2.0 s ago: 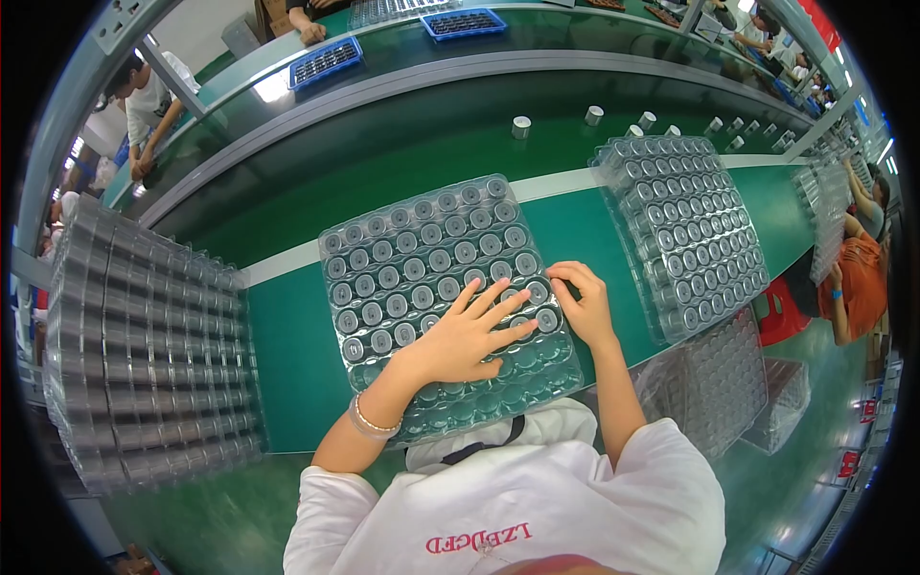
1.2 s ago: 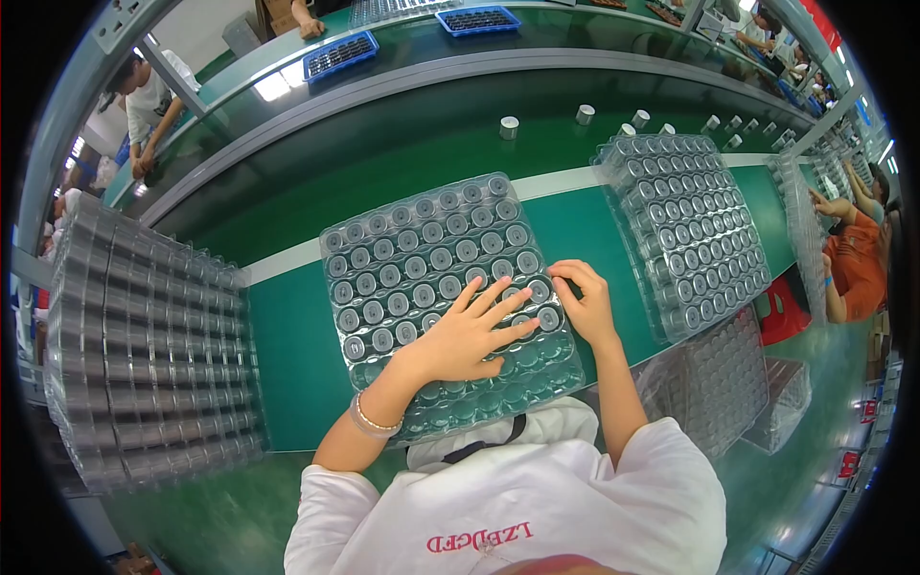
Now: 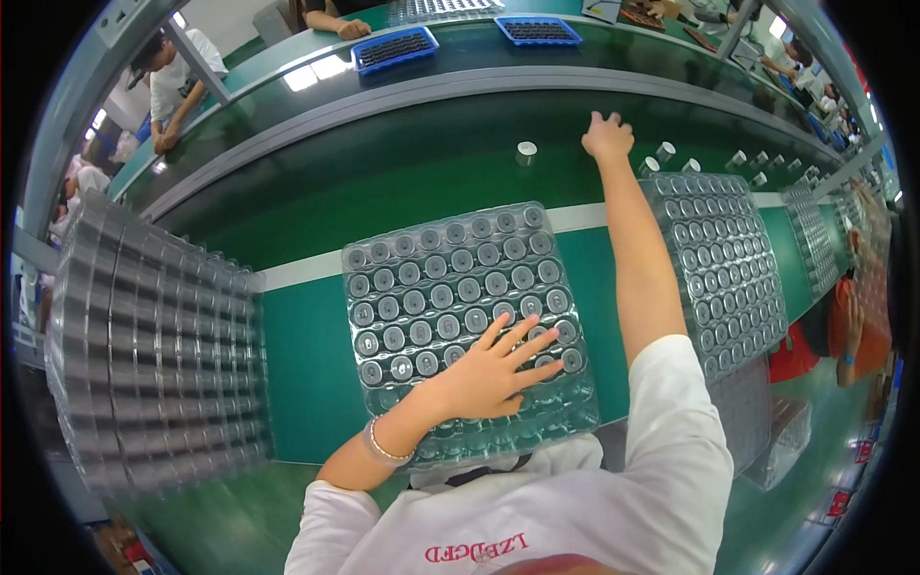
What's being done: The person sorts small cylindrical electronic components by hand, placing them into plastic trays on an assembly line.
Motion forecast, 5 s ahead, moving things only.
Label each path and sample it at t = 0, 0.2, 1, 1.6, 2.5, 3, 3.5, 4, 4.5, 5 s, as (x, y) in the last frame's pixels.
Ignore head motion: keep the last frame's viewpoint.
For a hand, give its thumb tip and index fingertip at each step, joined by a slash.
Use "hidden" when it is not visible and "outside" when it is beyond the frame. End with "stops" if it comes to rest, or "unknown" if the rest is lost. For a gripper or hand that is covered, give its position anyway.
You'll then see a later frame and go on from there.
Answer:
silver cylindrical component: (526, 152) (526, 152) (476, 291) (455, 282) (451, 274) (450, 272) (457, 279) (454, 279) (451, 284) (451, 286)
silver cylindrical component: (590, 134) (581, 132) (500, 293) (500, 281) (479, 263) (484, 271) (490, 274) (487, 272) stops
right hand: (598, 130)/(598, 118) (578, 142)/(577, 129) (469, 302)/(460, 269) (502, 241)/(480, 265) (485, 284)/(477, 241) (489, 271)/(482, 242) (499, 236)/(491, 269) (500, 232)/(490, 270) (484, 293)/(480, 250) (484, 291)/(480, 248)

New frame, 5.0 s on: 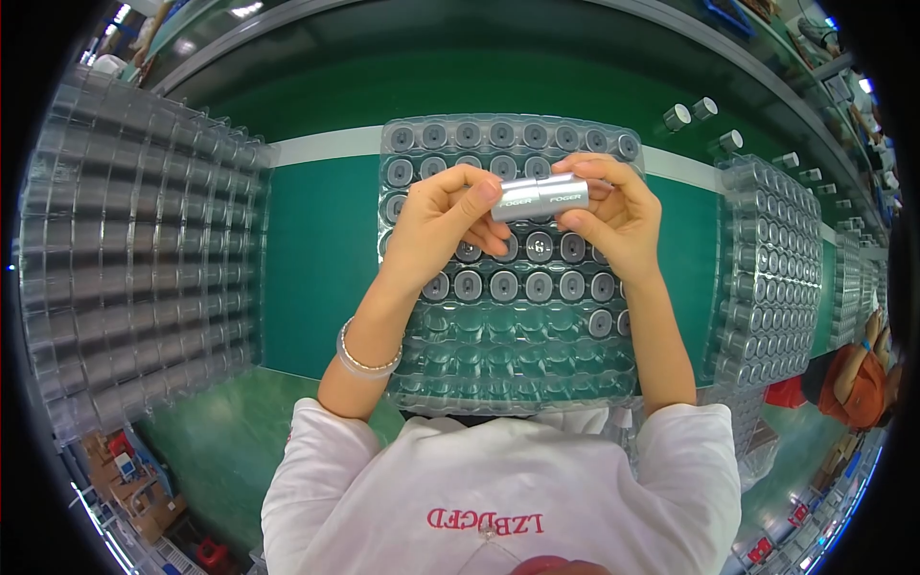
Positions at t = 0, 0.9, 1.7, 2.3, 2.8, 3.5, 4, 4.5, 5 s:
silver cylindrical component: (515, 200) (522, 311) (559, 330) (536, 326) stops
silver cylindrical component: (563, 194) (576, 304) (588, 326) (568, 325) stops
silver cylindrical component: (676, 116) (676, 116) (676, 116) (676, 116) (631, 105) (501, 329) (493, 314) (506, 327) (506, 332)
silver cylindrical component: (703, 109) (703, 109) (703, 109) (703, 109) (652, 105) (542, 379) (565, 353) (550, 346) (548, 352)
left hand: (490, 177)/(503, 193) (528, 325)/(503, 237) (551, 352)/(558, 333) (529, 340)/(528, 334) (529, 336)/(534, 324) (498, 339)/(478, 294) (498, 340)/(474, 288) (505, 346)/(488, 287) (500, 335)/(492, 296)
right hand: (560, 219)/(571, 166) (572, 327)/(597, 265) (586, 342)/(595, 326) (703, 144)/(702, 109) (633, 118)/(613, 83) (530, 373)/(526, 327) (551, 358)/(564, 319) (552, 338)/(571, 304) (566, 330)/(565, 305)

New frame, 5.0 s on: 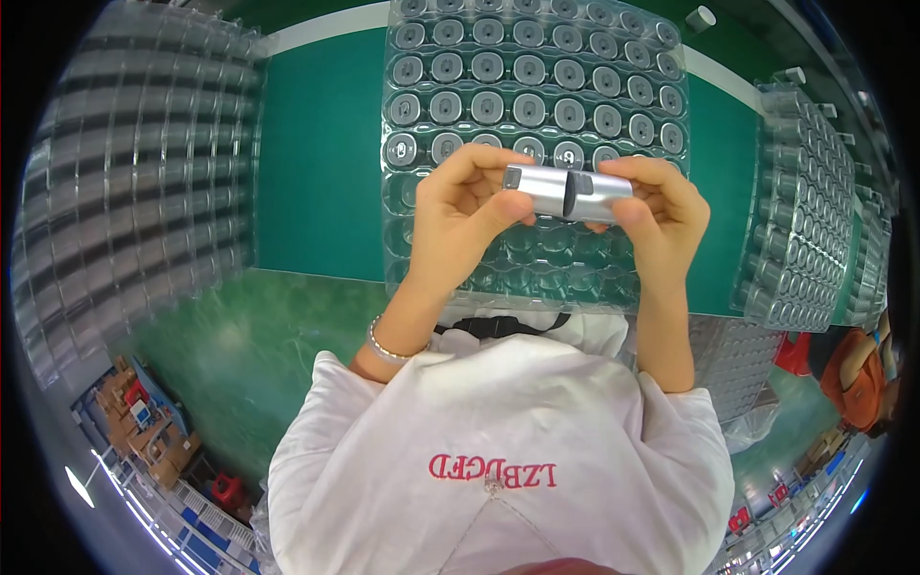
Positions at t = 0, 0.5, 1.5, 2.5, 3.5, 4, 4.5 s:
silver cylindrical component: (536, 188) (536, 197) (475, 190) (482, 197) stops
silver cylindrical component: (598, 197) (592, 202) (524, 188) (526, 200) stops
silver cylindrical component: (699, 17) (699, 17) hidden hidden (600, 135) (574, 156) (572, 137)
silver cylindrical component: (792, 76) (792, 76) (792, 76) hidden (505, 147) (513, 159) (515, 141)
left hand: (526, 201)/(517, 157) (518, 186)/(506, 195) (483, 214)/(483, 184) (485, 209)/(481, 206) (510, 174)/(504, 123) (514, 183)/(490, 119) (508, 170)/(494, 109)
right hand: (608, 198)/(603, 175) (599, 179)/(595, 187) (541, 218)/(536, 183) (737, 11)/(758, 17) (595, 165)/(608, 99) (572, 192)/(579, 123) (582, 168)/(577, 113)

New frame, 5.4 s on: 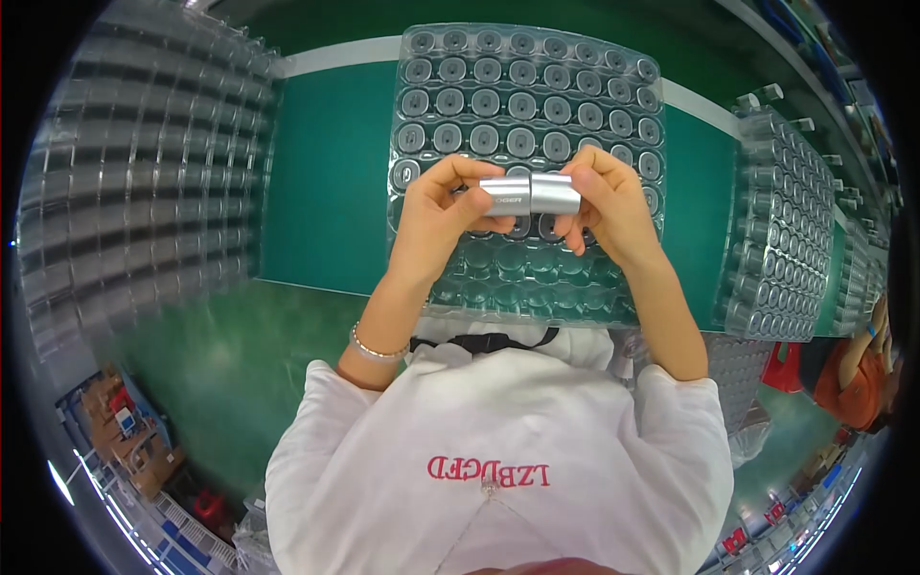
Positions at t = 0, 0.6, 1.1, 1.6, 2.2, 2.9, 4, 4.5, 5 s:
silver cylindrical component: (555, 194) (545, 171) (547, 184) (429, 210) (440, 222) stops
silver cylindrical component: (505, 196) (498, 180) (509, 192) (397, 211) (402, 216) stops
left hand: (493, 189)/(497, 170) (510, 201)/(464, 122) (508, 206)/(476, 144) (392, 226)/(395, 206) (416, 226)/(420, 219) (458, 128)/(462, 116) (412, 40)/(418, 41) (413, 39)/(420, 42) (401, 39)/(410, 44)
right hand: (575, 165)/(564, 183) (549, 195)/(553, 151) (543, 204)/(545, 152) (455, 240)/(430, 212) (439, 446)/(408, 436) (492, 489)/(464, 496) (652, 126)/(647, 119) (655, 129)/(650, 121) (674, 95)/(672, 84)

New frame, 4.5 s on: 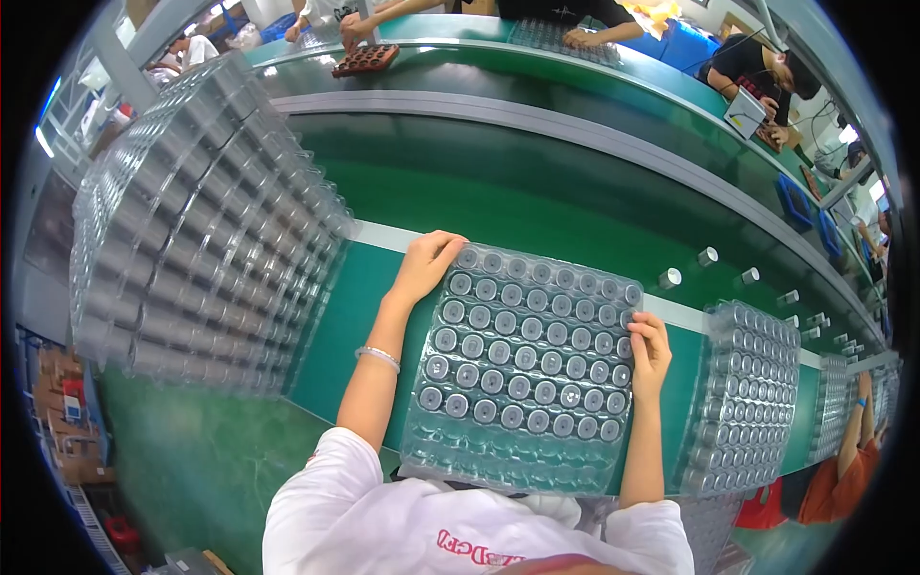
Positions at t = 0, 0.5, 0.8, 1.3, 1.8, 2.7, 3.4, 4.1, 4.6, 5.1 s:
silver cylindrical component: (670, 277) (670, 277) (656, 270) (636, 283) (595, 308) (574, 324) (572, 320) (569, 329) (565, 331) (556, 334)
silver cylindrical component: (707, 256) (707, 256) (707, 256) (671, 250) (581, 321) (554, 315) (547, 313) (543, 322) (543, 328) (532, 342)
left hand: (458, 242)/(462, 243) (449, 239)/(454, 242) (451, 241)/(456, 244) (460, 244)/(463, 235) (550, 347)/(575, 318) (531, 336)/(542, 298) (528, 326)/(538, 296) (525, 317)/(533, 306) (529, 346)/(551, 281) (510, 357)/(528, 334)
right hand: (632, 335)/(629, 329) (653, 303)/(652, 294) (653, 266)/(655, 260) (673, 244)/(671, 248) (584, 328)/(575, 307) (571, 350)/(580, 331) (585, 324)/(583, 308) (586, 318)/(576, 319) (555, 350)/(565, 310) (546, 364)/(552, 326)

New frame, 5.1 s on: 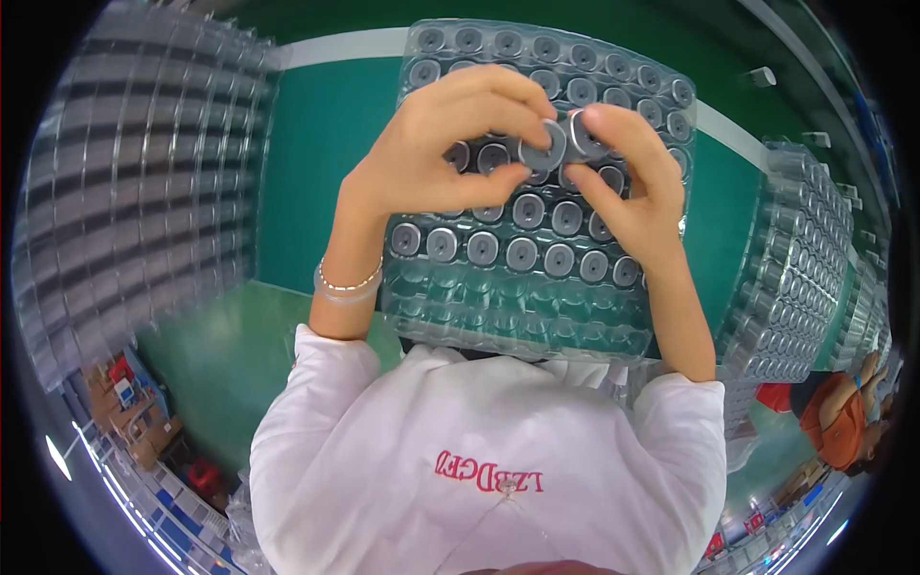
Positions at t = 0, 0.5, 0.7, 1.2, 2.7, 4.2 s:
silver cylindrical component: (586, 134) (436, 287) (429, 289) (438, 285) stops
silver cylindrical component: (542, 147) (408, 281) stops
silver cylindrical component: (762, 78) (762, 78) (762, 78) (762, 78) (693, 41) (574, 108)
silver cylindrical component: (818, 139) (818, 139) (818, 139) (818, 139) outside (515, 102)
left hand: (511, 174)/(536, 135) (395, 298)/(399, 289) (395, 299)/(394, 288) (392, 271)/(395, 260) (527, 145)/(534, 79) (515, 132)/(513, 78)
right hand: (568, 183)/(575, 125) (461, 309)/(434, 295) (450, 314)/(426, 291) (449, 336)/(438, 287) (705, 29)/outside (575, 137)/(574, 76)

